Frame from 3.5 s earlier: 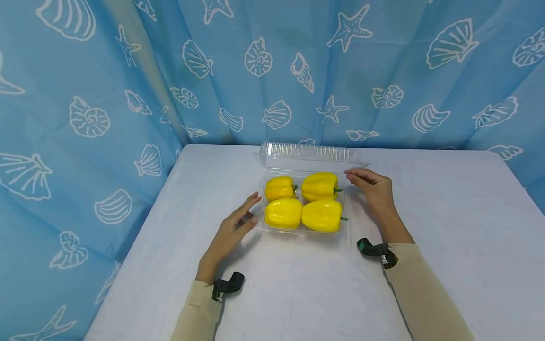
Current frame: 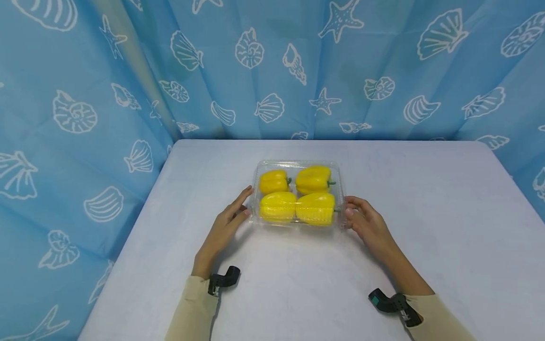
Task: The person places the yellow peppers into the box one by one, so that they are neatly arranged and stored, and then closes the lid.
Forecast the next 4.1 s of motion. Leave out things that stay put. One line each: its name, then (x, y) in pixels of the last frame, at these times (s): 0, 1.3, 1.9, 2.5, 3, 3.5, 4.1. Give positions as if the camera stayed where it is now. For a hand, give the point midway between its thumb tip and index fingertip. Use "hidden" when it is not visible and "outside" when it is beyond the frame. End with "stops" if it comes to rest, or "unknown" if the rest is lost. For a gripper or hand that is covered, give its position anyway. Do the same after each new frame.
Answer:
left hand: (255, 199) (256, 198) (256, 198) (255, 198) (256, 201) (257, 209) (256, 218)
right hand: (346, 203) (342, 229) (342, 229) (347, 208) stops

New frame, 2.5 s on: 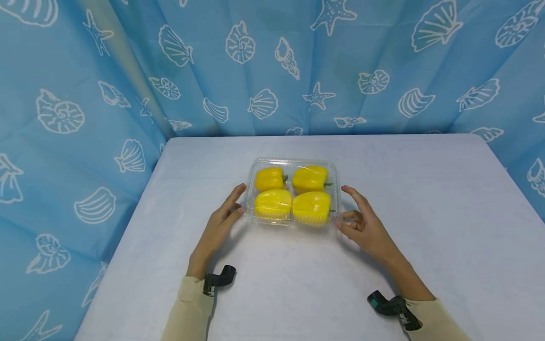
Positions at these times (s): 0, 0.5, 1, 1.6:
left hand: (249, 196) (250, 199) (251, 207) (250, 216)

